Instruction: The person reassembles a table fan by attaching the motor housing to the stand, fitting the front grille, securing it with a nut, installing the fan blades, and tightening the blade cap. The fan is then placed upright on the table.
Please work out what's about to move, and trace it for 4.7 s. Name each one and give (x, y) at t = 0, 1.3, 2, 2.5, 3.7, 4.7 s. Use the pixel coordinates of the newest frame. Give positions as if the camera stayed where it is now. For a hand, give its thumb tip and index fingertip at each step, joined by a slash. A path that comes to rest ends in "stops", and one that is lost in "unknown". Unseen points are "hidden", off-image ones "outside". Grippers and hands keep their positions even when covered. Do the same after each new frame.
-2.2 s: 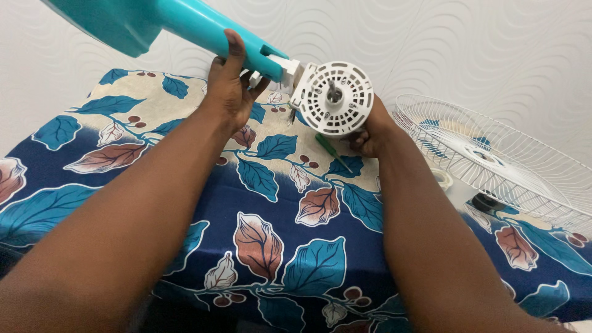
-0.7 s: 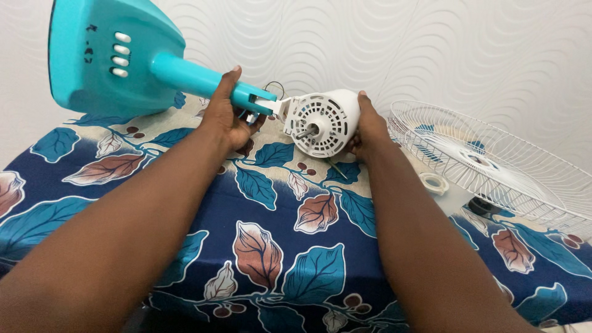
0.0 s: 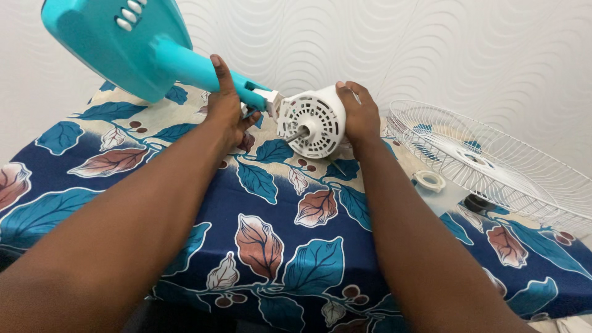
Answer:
teal fan stand with base: (153, 51) (174, 64) (192, 11) (172, 56) (140, 74) (140, 74)
white fan motor housing: (312, 123) (306, 129) (307, 128) (308, 138) (312, 141) (313, 150)
white wire fan grille: (478, 163) (478, 163) (478, 163) (478, 163) (506, 176) (451, 64)
left hand: (212, 57)/(244, 86) (228, 64)/(245, 102) (248, 19)/(246, 50) (237, 56)/(235, 80) (309, 72)/(308, 93) (312, 82)/(286, 94)
right hand: (339, 83)/(346, 84) (294, 147)/(295, 114) (311, 61)/(310, 78) (311, 70)/(310, 90) (432, 168)/(430, 161) (519, 110)/(544, 82)

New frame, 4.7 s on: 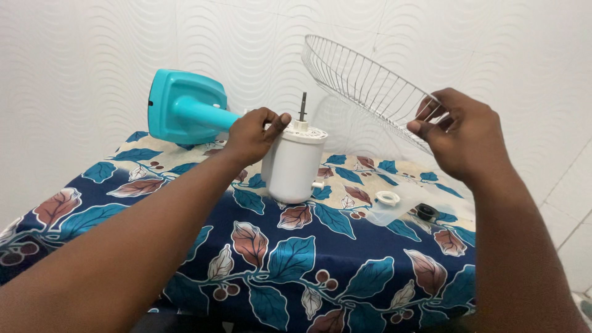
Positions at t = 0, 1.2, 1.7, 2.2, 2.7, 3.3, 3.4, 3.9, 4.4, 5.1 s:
white wire fan grille: (370, 104) (289, 125) (285, 125) (290, 126) (292, 131) (293, 136) (290, 133) (295, 128) stops
left hand: (290, 118)/(274, 127) (287, 146)/(289, 132) (294, 141)/(283, 128) (292, 139)/(275, 121) (292, 142)/(280, 131) (289, 142)/(276, 129) (289, 141)/(276, 124) (285, 142)/(276, 130) (283, 150)/(274, 137) (283, 152)/(267, 129)
right hand: (408, 128)/(422, 112) (359, 153)/(360, 137) (327, 152)/(334, 127) (359, 166)/(358, 134) (359, 148)/(362, 147) (352, 152)/(359, 142) (366, 143)/(373, 143) (436, 117)/(426, 124) (408, 133)/(395, 146) (415, 135)/(401, 154)

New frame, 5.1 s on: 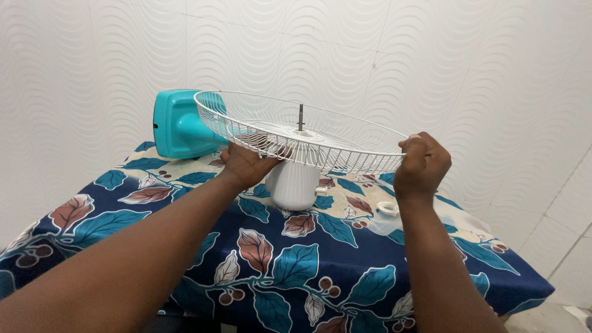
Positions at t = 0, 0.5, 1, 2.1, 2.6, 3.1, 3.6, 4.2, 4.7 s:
left hand: (288, 158)/(273, 136) (289, 157)/(269, 146) (289, 155)/(271, 134) (288, 154)/(267, 135) (289, 156)/(272, 134) (286, 163)/(269, 144) (278, 173)/(276, 155) (263, 179)/(284, 166) (260, 182)/(284, 170)

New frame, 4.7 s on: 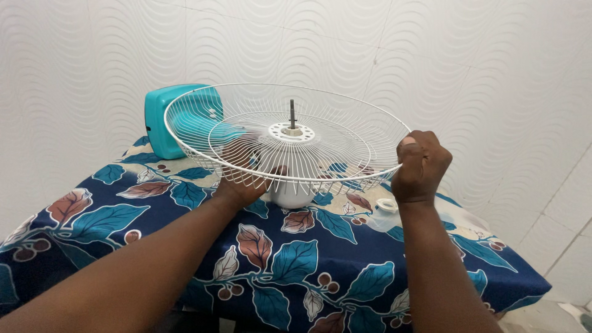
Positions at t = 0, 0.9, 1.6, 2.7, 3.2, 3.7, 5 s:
white wire fan grille: (291, 132) (294, 133) (312, 102) (298, 129) (295, 130) stops
left hand: (259, 180)/(283, 168) (284, 173)/(274, 148) (294, 153)/(270, 117) (239, 111)/(232, 98) (220, 124)/(204, 88) (207, 104)/(195, 83) (185, 96)/(186, 93)
right hand: (411, 144)/(403, 163) (412, 136)/(406, 161) (426, 86)/(414, 114) (413, 136)/(404, 157) (410, 130)/(405, 151) (406, 127)/(401, 148) (359, 132)/(371, 128)

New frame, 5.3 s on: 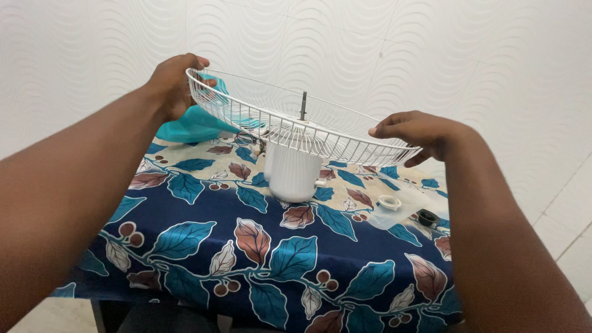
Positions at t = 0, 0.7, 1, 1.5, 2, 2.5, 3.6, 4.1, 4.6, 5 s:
white plastic ring nut: (389, 202) (389, 202) (389, 202) (389, 202) (456, 126) (325, 86) (308, 119) stops
left hand: (199, 65)/(206, 65) (212, 65)/(221, 71) (184, 54)/(205, 61) (185, 66)/(202, 73) (210, 57)/(221, 70) (220, 75)/(224, 79) (210, 76)/(222, 90) (214, 75)/(224, 90) (218, 79)/(228, 88) (220, 87)/(230, 93)
right hand: (370, 133)/(379, 132) (334, 142)/(341, 126) (341, 129)/(349, 120) (409, 158)/(412, 166) (443, 120)/(455, 128) (316, 87)/(317, 80) (307, 121)/(301, 112) (308, 113)/(303, 110) (309, 123)/(302, 115) (306, 124)/(305, 119)

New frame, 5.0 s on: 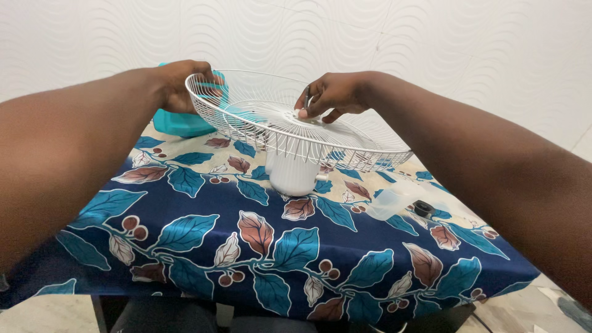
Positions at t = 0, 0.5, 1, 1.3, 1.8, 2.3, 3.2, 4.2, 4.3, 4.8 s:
teal fan stand with base: (185, 118) (182, 83) (184, 86) (181, 69) (175, 57) (141, 71) (130, 107) (158, 126) stops
white wire fan grille: (298, 120) (295, 119) (292, 117) (290, 114) (290, 109) (286, 112) (292, 119) (299, 124) stops
left hand: (213, 78)/(222, 84) (203, 79)/(206, 88) (216, 96)/(227, 97) (203, 90)/(212, 84) (195, 91)/(207, 85) (187, 107)/(203, 104) (189, 99)/(199, 109) (257, 117)/(256, 106) (258, 116)/(256, 103) (257, 117)/(265, 105)
right hand: (300, 116)/(298, 111) (295, 116)/(295, 113) (297, 115)/(295, 109) (295, 112)/(291, 105) (293, 110)/(293, 102) (288, 112)/(293, 105) (294, 119)/(297, 111) (306, 124)/(301, 112) stops

